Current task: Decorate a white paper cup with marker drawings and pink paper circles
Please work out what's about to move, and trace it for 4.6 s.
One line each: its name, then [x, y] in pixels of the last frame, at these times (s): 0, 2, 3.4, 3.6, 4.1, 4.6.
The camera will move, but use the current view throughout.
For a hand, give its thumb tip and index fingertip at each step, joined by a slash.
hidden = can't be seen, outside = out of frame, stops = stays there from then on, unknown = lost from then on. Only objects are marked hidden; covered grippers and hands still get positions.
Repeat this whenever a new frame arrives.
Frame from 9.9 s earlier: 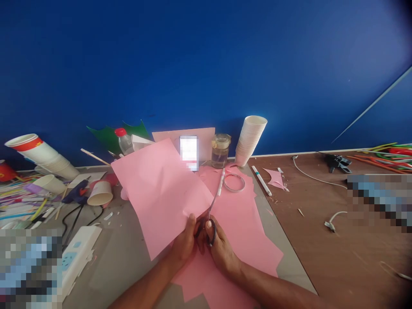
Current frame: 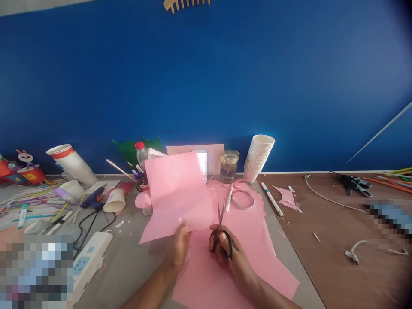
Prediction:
pink paper sheet: [178, 196] [230, 231] [229, 223] [228, 224] [227, 219] [228, 220]
black-handled scissors: [220, 230] [265, 201] [234, 212] [233, 215] [254, 203] [234, 210]
left hand: [187, 218]/[189, 213] [207, 237]/[211, 235] [209, 234]/[213, 238] [211, 236]/[214, 242] [211, 233]/[217, 234] [210, 233]/[214, 234]
right hand: [222, 229]/[211, 229] [261, 206]/[256, 196] [237, 219]/[232, 204] [236, 222]/[230, 206] [247, 208]/[246, 196] [239, 216]/[233, 212]

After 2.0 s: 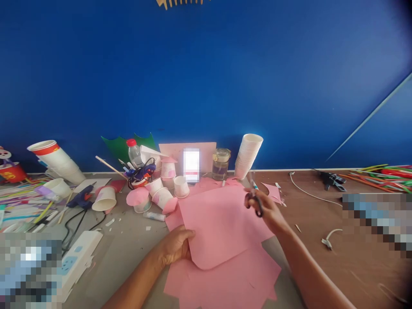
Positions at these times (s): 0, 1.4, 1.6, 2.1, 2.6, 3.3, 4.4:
pink paper sheet: [220, 225] [220, 217] [219, 219] [218, 214] [219, 215] [217, 214] hidden
black-handled scissors: [253, 197] [225, 207] [224, 210] [243, 199] [225, 205] [247, 225] [232, 240]
left hand: [199, 232]/[203, 230] [201, 229]/[205, 233] [203, 230]/[206, 236] [203, 228]/[208, 229] [201, 228]/[206, 229] [205, 231]/[212, 230] unknown
right hand: [249, 201]/[245, 192] [227, 214]/[223, 200] [227, 217]/[221, 202] [237, 203]/[236, 192] [230, 212]/[224, 208] [244, 226]/[235, 219] [238, 248]/[223, 240]

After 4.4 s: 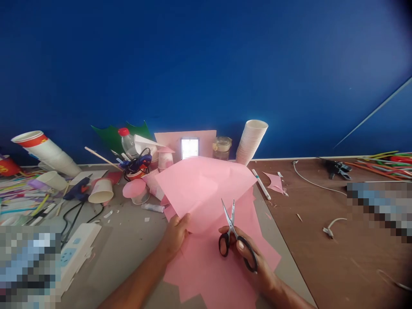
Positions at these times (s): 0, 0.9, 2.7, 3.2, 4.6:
pink paper sheet: hidden [210, 199] [206, 194] [219, 209] [218, 212]
black-handled scissors: [232, 232] [246, 231] [228, 233] [256, 219] [256, 211]
right hand: [237, 240]/[222, 232] [258, 250]/[234, 232] [224, 237]/[219, 241] [247, 214]/[253, 217] [246, 212]/[250, 207]

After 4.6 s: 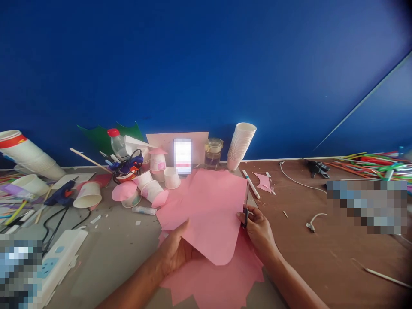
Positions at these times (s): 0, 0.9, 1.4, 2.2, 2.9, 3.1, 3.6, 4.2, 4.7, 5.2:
pink paper sheet: [209, 213] [198, 195] [192, 189] [182, 179] [183, 182] stops
black-handled scissors: [246, 210] [242, 212] [235, 219] [223, 235] [218, 238] [216, 236] [216, 234] stops
left hand: [191, 220]/[202, 221] [182, 224]/[180, 217] unknown
right hand: [236, 212]/[240, 207] [235, 214]/[235, 208] [236, 222]/[227, 218] [226, 245]/[216, 237] [217, 248]/[210, 238] [216, 246]/[209, 237] [216, 243]/[209, 238] [216, 242]/[210, 238] [216, 240]/[212, 243] [215, 239]/[213, 247]

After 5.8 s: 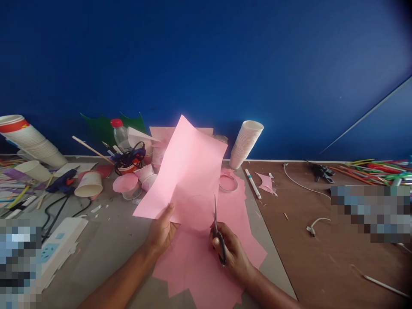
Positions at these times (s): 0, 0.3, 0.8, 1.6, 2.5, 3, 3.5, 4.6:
black-handled scissors: [216, 228] [216, 228] [216, 228] [215, 228] [214, 229] [214, 229] [213, 230] [209, 233]
left hand: [176, 201]/[178, 190] [176, 201]/[176, 190] [176, 202]/[176, 190] [175, 202]/[171, 188] [173, 200]/[171, 187] [173, 201]/[170, 187] [172, 200]/[168, 187] [164, 195]/[163, 186]
right hand: [216, 236]/[212, 238] [215, 236]/[211, 235] [214, 236]/[210, 232] [212, 235]/[209, 230] [211, 237]/[207, 230] [210, 237]/[207, 231] [209, 239]/[207, 232] [211, 248]/[204, 237]

